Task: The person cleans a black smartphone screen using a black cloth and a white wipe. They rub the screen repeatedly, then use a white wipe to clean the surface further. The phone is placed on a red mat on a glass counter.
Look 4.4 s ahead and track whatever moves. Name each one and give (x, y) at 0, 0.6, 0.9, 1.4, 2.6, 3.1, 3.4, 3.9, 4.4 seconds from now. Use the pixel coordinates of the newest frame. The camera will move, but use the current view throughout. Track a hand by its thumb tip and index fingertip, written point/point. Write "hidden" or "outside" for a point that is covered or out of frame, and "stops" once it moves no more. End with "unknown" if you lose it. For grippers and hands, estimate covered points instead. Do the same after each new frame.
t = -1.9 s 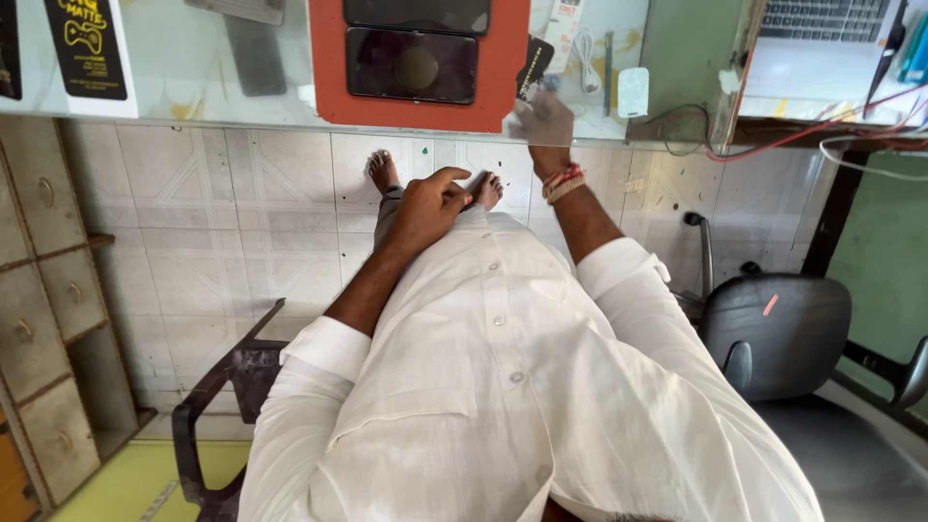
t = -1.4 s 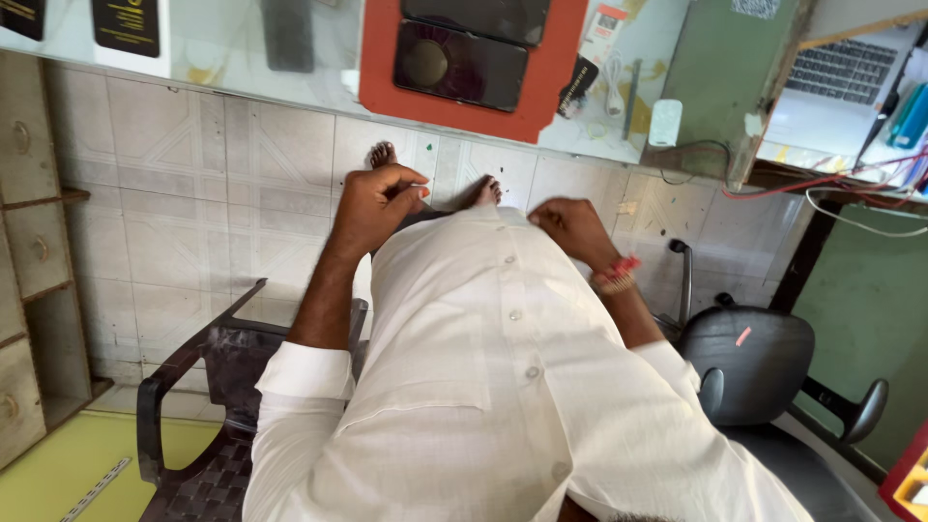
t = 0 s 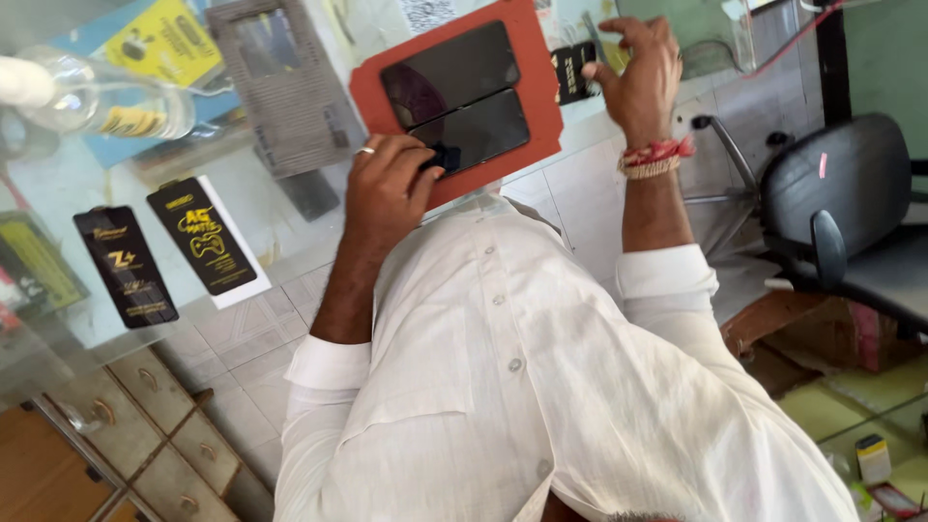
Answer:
large black smartphone: (450, 74) (450, 74) (450, 74) (450, 74) (450, 74) (460, 65) (460, 72) (401, 78) (301, 98)
black flexible plastic sheet: (574, 73) (610, 100) (690, 116) (586, 137) (661, 74) (638, 61) (648, 65) (640, 60) (613, 71)
left hand: (439, 170)/(430, 156) (434, 152)/(422, 138) (462, 150)/(454, 126) (509, 133)/(507, 132) (464, 180)/(441, 123) (457, 141)/(427, 87) (455, 117)/(443, 44) (401, 127)/(363, 64) (333, 136)/(272, 108)
right hand: (587, 75)/(608, 30) (596, 149)/(605, 98) (700, 128)/(705, 126) (612, 142)/(619, 115) (617, 136)/(613, 136) (588, 112)/(585, 112) (598, 107)/(594, 108) (594, 104)/(594, 104) (572, 105)/(569, 105)

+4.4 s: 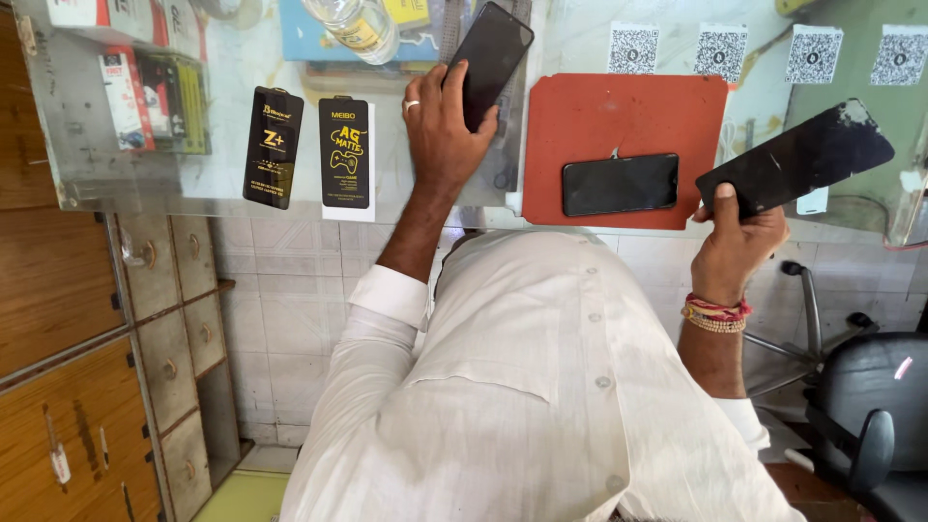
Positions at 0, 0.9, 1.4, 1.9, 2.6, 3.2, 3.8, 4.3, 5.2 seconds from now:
black smartphone with worn screen protector: (619, 184) (620, 155) (616, 140) (621, 143) stops
black flexible plastic sheet: (795, 161) (803, 169) (790, 144) (735, 118) (734, 126) (745, 123) (746, 115) (748, 109) (744, 103)
left hand: (490, 108)/(459, 61) (606, 188)/(634, 129) (599, 173)/(627, 117) (615, 175)/(644, 113) (612, 175)/(640, 107) (612, 176)/(640, 111) (616, 175)/(650, 104) (635, 177)/(661, 115) (629, 180)/(660, 119)
right hand: (722, 178)/(719, 178) (742, 187)/(750, 184) (720, 172)/(735, 163) (691, 138)/(701, 135) (684, 147)/(693, 141) (677, 143)/(675, 147) (680, 138)/(678, 139) (683, 132)/(682, 133) (686, 128)/(690, 120)

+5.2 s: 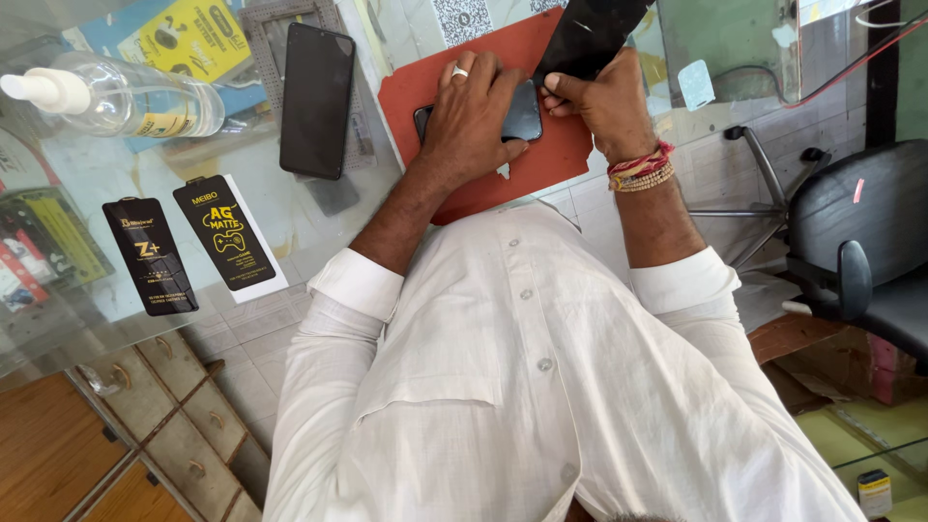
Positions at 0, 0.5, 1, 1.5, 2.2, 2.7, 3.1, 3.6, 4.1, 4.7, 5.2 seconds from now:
black flexible plastic sheet: (592, 32) (604, 35) (605, 43) (610, 41) (623, 49) (621, 53) (618, 52) (617, 50) (609, 47) (615, 51) (613, 54)
left hand: (519, 147)/(520, 78) (523, 149)/(532, 80) (524, 150)/(538, 82) (516, 151)/(540, 78) (518, 151)/(535, 88) (518, 146)/(533, 77) (524, 146)/(534, 76) (521, 146)/(536, 77) (523, 152)/(538, 78) (524, 148)/(540, 79) (522, 153)/(540, 86)
right hand: (548, 78)/(548, 69) (557, 80)/(559, 65) (560, 82)/(561, 74) (562, 84)/(563, 73) (562, 92)/(558, 88) (561, 93)/(558, 93) (560, 88)/(557, 91) (561, 85)/(558, 85) (561, 85)/(564, 82) (566, 88)/(568, 83) (562, 95)/(566, 85)

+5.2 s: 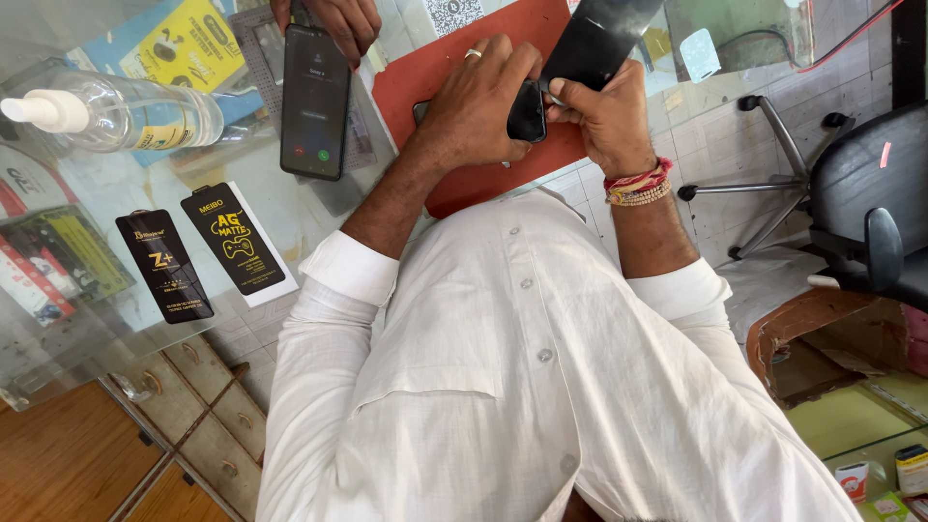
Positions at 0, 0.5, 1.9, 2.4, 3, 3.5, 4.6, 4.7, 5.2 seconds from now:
black smartphone with worn screen protector: (502, 115) (499, 120) (463, 134) (456, 138) (466, 135) stops
black flexible plastic sheet: (602, 36) (585, 44) (492, 60) (502, 54) (565, 65) (554, 69) (530, 52) (516, 49) (470, 47)
left hand: (516, 145)/(529, 74) (512, 145)/(534, 81) (447, 167)/(413, 85) (449, 163)/(399, 84) (451, 165)/(418, 81) (451, 163)/(424, 82) (454, 163)/(431, 85) stops
right hand: (552, 82)/(555, 72) (553, 92)/(552, 79) (524, 61)/(531, 43) (526, 67)/(541, 50) (540, 112)/(540, 106) (544, 102)/(550, 99) (542, 87)/(548, 74) (532, 83)/(536, 68) (512, 76)/(514, 56)

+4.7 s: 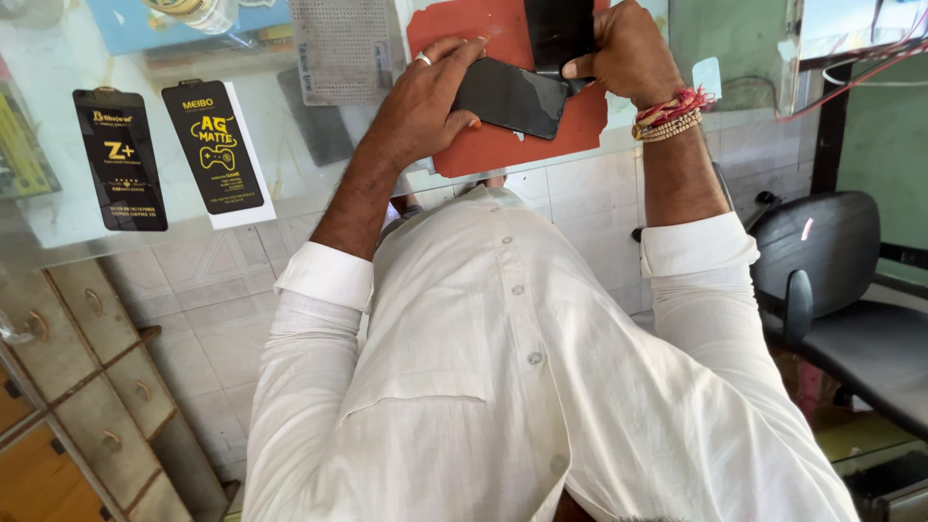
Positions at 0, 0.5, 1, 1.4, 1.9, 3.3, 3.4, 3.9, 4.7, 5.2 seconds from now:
black smartphone with worn screen protector: (508, 97) (504, 97) (505, 96) (509, 96) (513, 92) (518, 83) (515, 84) (528, 82) (534, 79) (540, 83)
black flexible plastic sheet: (560, 30) (515, 17) (545, 22) (604, 48) (618, 64) (613, 115) (612, 113) (621, 102) (626, 100) (621, 71)
left hand: (480, 126)/(482, 36) (475, 125)/(477, 45) (476, 122)/(474, 47) (478, 124)/(480, 50) (482, 121)/(484, 46) (486, 118)/(488, 44) (487, 117)/(489, 44) (497, 115)/(507, 42) (502, 118)/(505, 47) (503, 118)/(512, 53)
right hand: (567, 68)/(573, 54) (549, 57)/(556, 37) (565, 64)/(573, 54) (577, 92)/(581, 89) (572, 106)/(577, 107) (566, 122)/(568, 117) (567, 118)/(569, 115) (574, 109)/(577, 106) (599, 109)/(600, 108) (598, 88)/(599, 87)

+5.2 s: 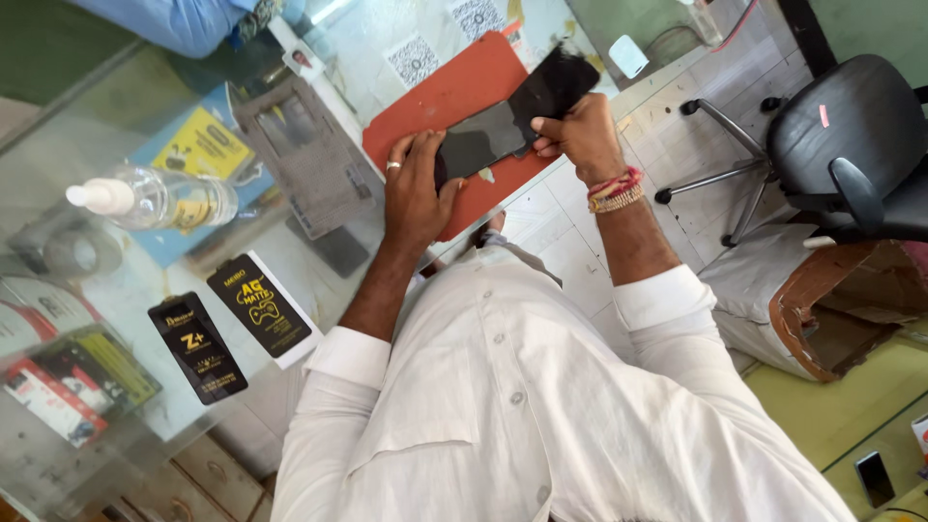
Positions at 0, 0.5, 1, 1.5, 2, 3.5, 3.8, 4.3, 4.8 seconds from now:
black flexible plastic sheet: (551, 93) (565, 111) (564, 138) (563, 147) (555, 165) (517, 73) (498, 78) (479, 75) (463, 77)
left hand: (462, 182)/(442, 132) (463, 183)/(440, 131) (467, 180)/(443, 132) (468, 180)/(442, 126) (466, 183)/(438, 130) (471, 184)/(449, 124) (474, 180)/(452, 122) (480, 173)/(433, 112) (482, 171)/(434, 113)
right hand: (537, 117)/(539, 114) (542, 137)/(543, 132) (536, 153)/(545, 138) (533, 157)/(542, 145) (524, 177)/(532, 169) (533, 92)/(543, 87) (513, 88)/(519, 82) (497, 78)/(507, 71) (482, 74)/(491, 65)

